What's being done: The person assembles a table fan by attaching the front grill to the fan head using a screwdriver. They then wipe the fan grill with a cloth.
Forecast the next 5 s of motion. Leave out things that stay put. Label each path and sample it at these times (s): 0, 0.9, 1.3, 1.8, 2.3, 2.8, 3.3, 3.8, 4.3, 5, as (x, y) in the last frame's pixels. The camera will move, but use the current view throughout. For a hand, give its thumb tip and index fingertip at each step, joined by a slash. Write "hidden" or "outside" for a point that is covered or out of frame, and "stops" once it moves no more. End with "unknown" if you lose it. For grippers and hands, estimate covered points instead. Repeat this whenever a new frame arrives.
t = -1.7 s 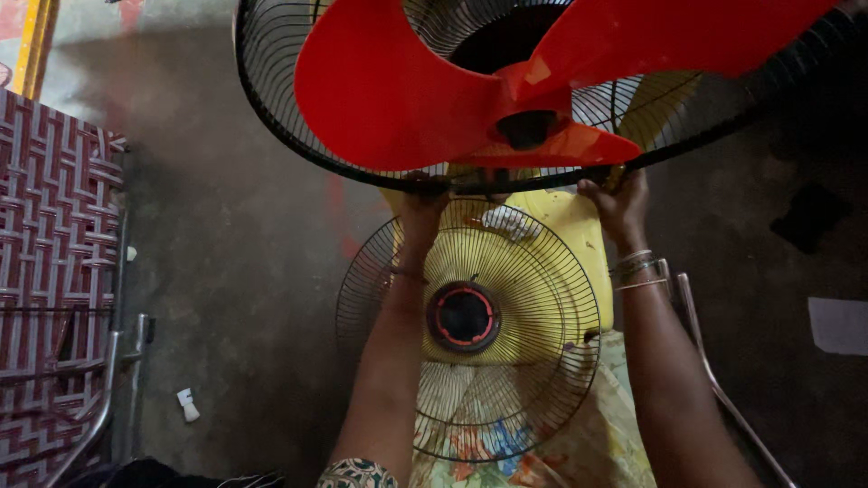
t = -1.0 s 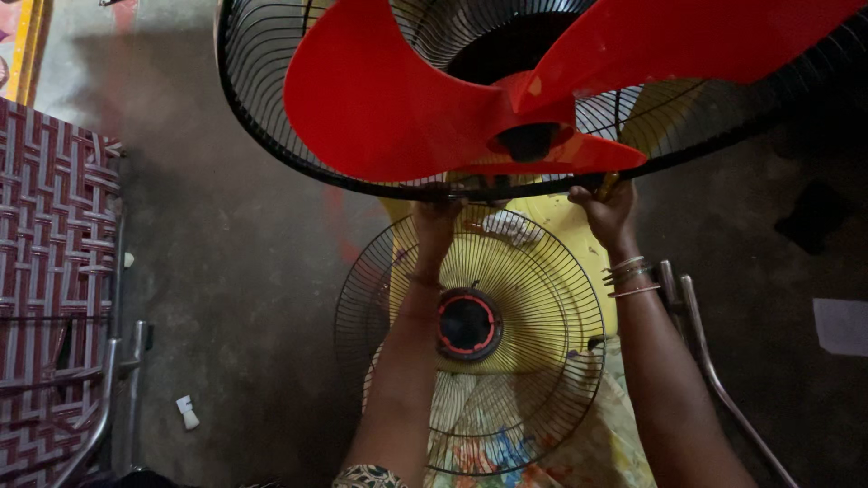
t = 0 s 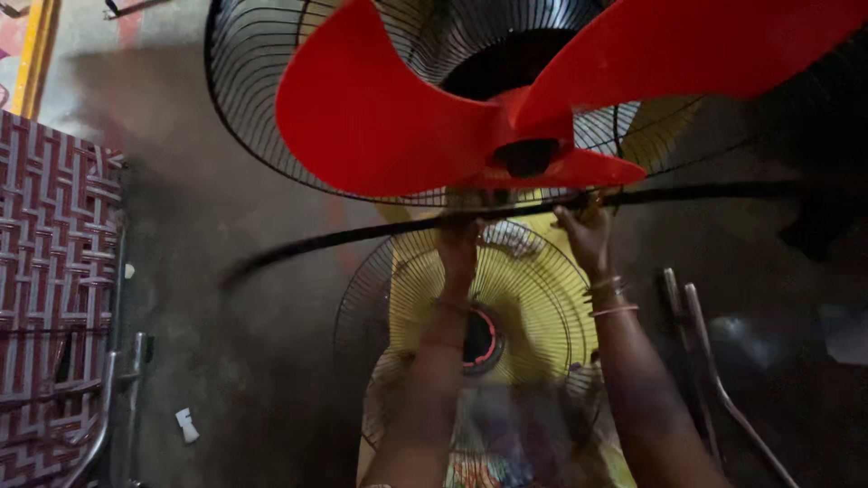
black plastic fan rim ring: (542, 278) (582, 195) (621, 115) (599, 53) (595, 21) (580, 47) (586, 49) (557, 74) (527, 75) (581, 328)
yellow-handled screwdriver: (590, 203) (820, 232) outside outside outside outside hidden hidden hidden hidden
left hand: (466, 219)/(469, 212) (336, 212)/(333, 203) (327, 251)/(333, 225) (284, 194)/(279, 161) (270, 169)/(275, 141) (278, 180)/(279, 149) (313, 181)/(310, 172) (399, 217)/(388, 212) (455, 219)/(443, 208) (412, 224)/(407, 218)
right hand: (558, 202)/(561, 190) (804, 186)/(814, 180) outside outside outside outside (820, 97)/(819, 91) (662, 178)/(676, 163) (554, 210)/(565, 198) (600, 196)/(596, 190)

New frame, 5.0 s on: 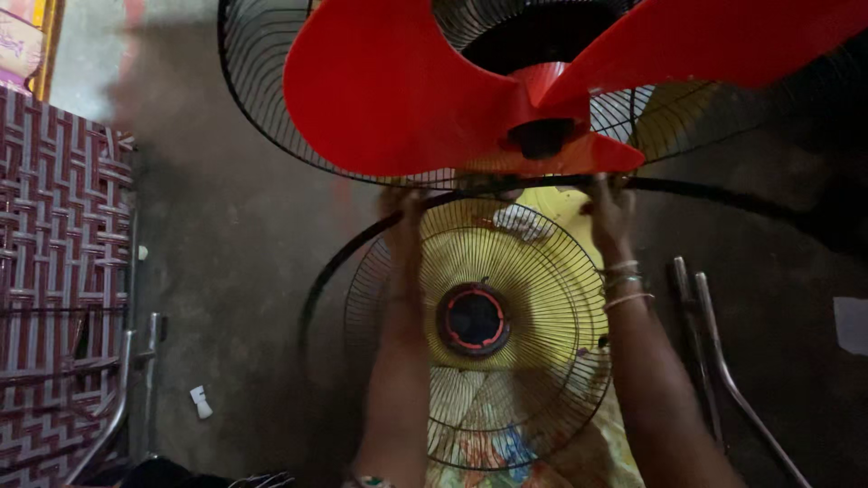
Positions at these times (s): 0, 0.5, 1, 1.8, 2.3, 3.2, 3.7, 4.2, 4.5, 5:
black plastic fan rim ring: (576, 305) (590, 85) (550, 123) (612, 55) (605, 7) (605, 16) (598, 18) (571, 48) (563, 46) (545, 48)
yellow-handled screwdriver: hidden (777, 194) outside outside outside outside outside (766, 138) (695, 162) (624, 186)
left hand: (412, 199)/(407, 193) (356, 181)/(353, 177) (324, 165)/(323, 160) (272, 111)/(239, 71) (256, 43)/(242, 11) (255, 52)/(245, 22) (268, 79)/(258, 50) (358, 178)/(355, 169) (423, 196)/(418, 183) (456, 196)/(443, 189)
right hand: (600, 174)/(597, 169) (782, 165)/(770, 174) outside/(862, 144) outside outside outside outside (753, 127)/(772, 102) (638, 162)/(665, 135) (574, 190)/(581, 196)

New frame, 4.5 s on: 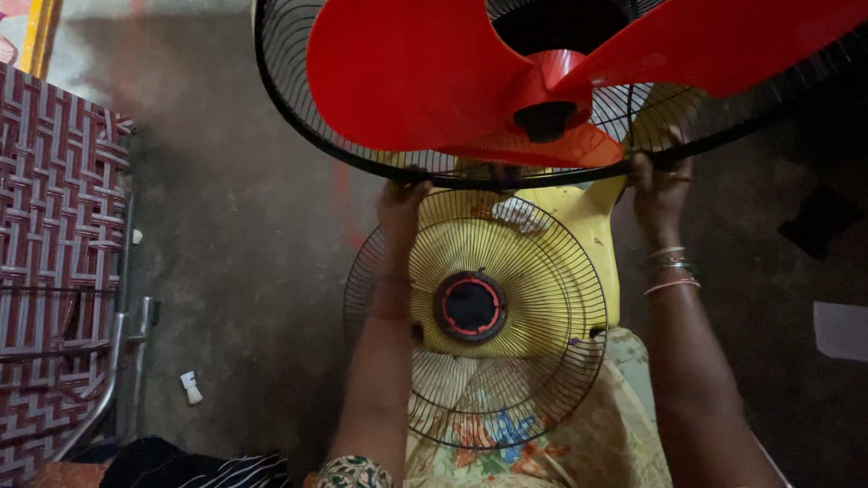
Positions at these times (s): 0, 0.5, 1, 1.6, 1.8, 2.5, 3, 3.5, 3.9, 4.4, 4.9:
black plastic fan rim ring: (570, 38) (552, 41) (546, 35) (546, 35) (548, 34) (551, 299) (518, 181) (599, 74) outside outside outside
yellow-handled screwdriver: (697, 155) (625, 181) (610, 179) (608, 176) (609, 176) (616, 177) (711, 141) (811, 76) outside outside outside
left hand: (426, 183)/(421, 170) (458, 186)/(446, 178) (464, 185)/(455, 180) (466, 185)/(467, 180) (456, 183)/(460, 179) (413, 182)/(422, 179) (360, 152)/(358, 145) (334, 120)/(322, 136) (281, 16)/outside (271, 13)/outside (281, 42)/(281, 32)
right hand: (640, 156)/(667, 130) (576, 184)/(582, 191) (564, 178)/(578, 165) (562, 176)/(572, 168) (562, 176)/(571, 171) (581, 170)/(576, 163) (689, 125)/(676, 120) outside outside outside outside

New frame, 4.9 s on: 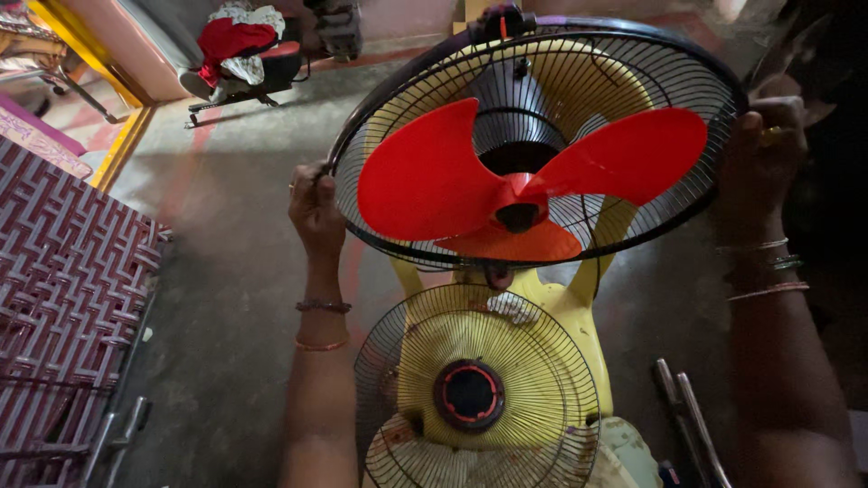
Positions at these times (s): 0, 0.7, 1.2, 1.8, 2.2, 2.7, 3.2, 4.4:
black plastic fan rim ring: (537, 144) (540, 145) (541, 150) (527, 165) (518, 175) (502, 167) (504, 166) (481, 184)
yellow-handled screwdriver: (772, 136) (769, 141) (763, 151) (683, 244) (595, 267) (548, 265) (534, 265) hidden
left hand: (329, 173)/(330, 167) (374, 118)/(363, 93) (360, 146)/(347, 117) (356, 233)/(354, 226) (433, 271)/(421, 256) (439, 271)/(431, 259) (444, 273)/(438, 260) (428, 274)/(424, 267)
right hand: (753, 121)/(745, 131) (746, 104)/(752, 105) (743, 107)/(746, 109) (667, 222)/(669, 215) (572, 270)/(589, 256) (532, 274)/(537, 264) (521, 274)/(525, 264) (555, 271)/(566, 261)

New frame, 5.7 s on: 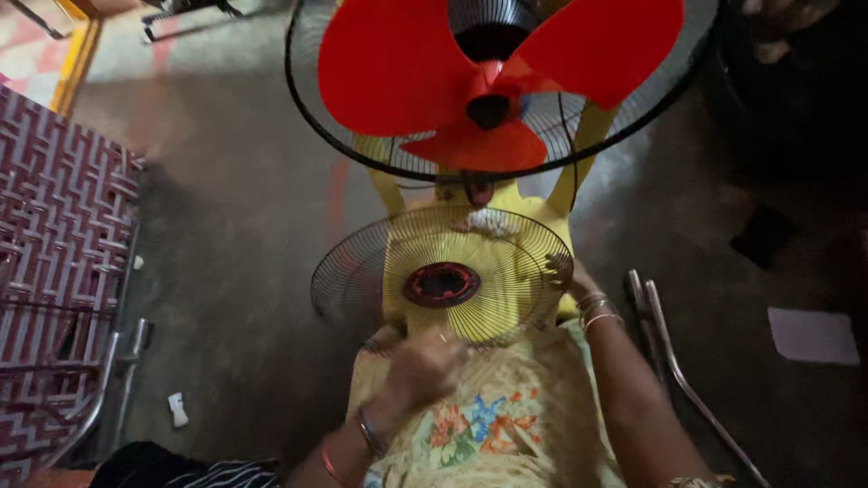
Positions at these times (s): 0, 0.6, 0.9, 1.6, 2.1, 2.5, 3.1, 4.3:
round wire front grill with red hub: (442, 282) (499, 177) (517, 118) (502, 94) stops
left hand: (463, 354)/(459, 351) (286, 212)/(291, 201) (338, 158)/(324, 140) (308, 135)/(304, 105) (310, 131)/(303, 101) (305, 140)/(304, 108) (306, 139)/(306, 102) (293, 111)/(292, 99)
right hand: (549, 253)/(541, 250) (625, 212)/(637, 187) (685, 168)/(723, 132) (662, 158)/(707, 124) (660, 154)/(704, 121) (659, 151)/(704, 118) (663, 147)/(706, 114) (660, 134)/(697, 102)

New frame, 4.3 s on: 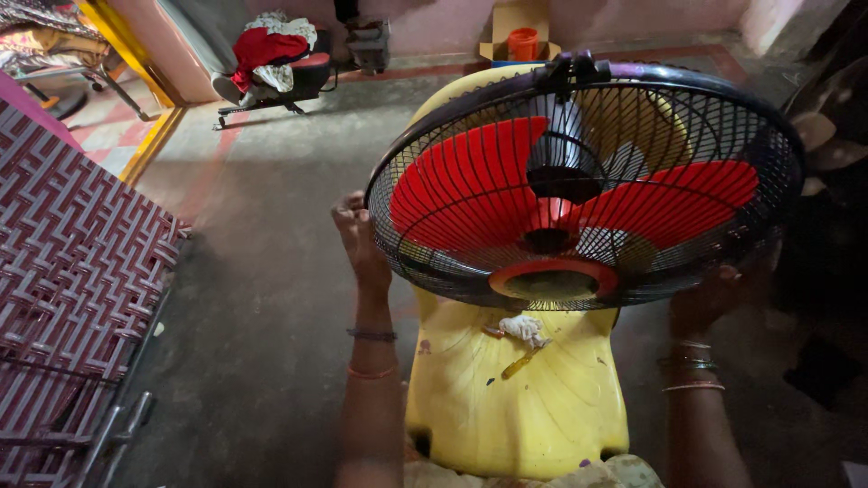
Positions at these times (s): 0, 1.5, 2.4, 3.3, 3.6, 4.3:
black plastic fan rim ring: (580, 179) (595, 189) (585, 187) (580, 183) (582, 185) (575, 185)
left hand: (365, 211)/(365, 200) (521, 113)/(502, 93) (533, 108)/(522, 86) (535, 101)/(523, 88) (540, 93)/(528, 88) (539, 84)/(509, 85)
right hand: (733, 272)/(771, 245) (727, 264)/(769, 235) (663, 273)/(771, 235) (544, 203)/(613, 103) (547, 205)/(609, 108) (556, 204)/(603, 116)

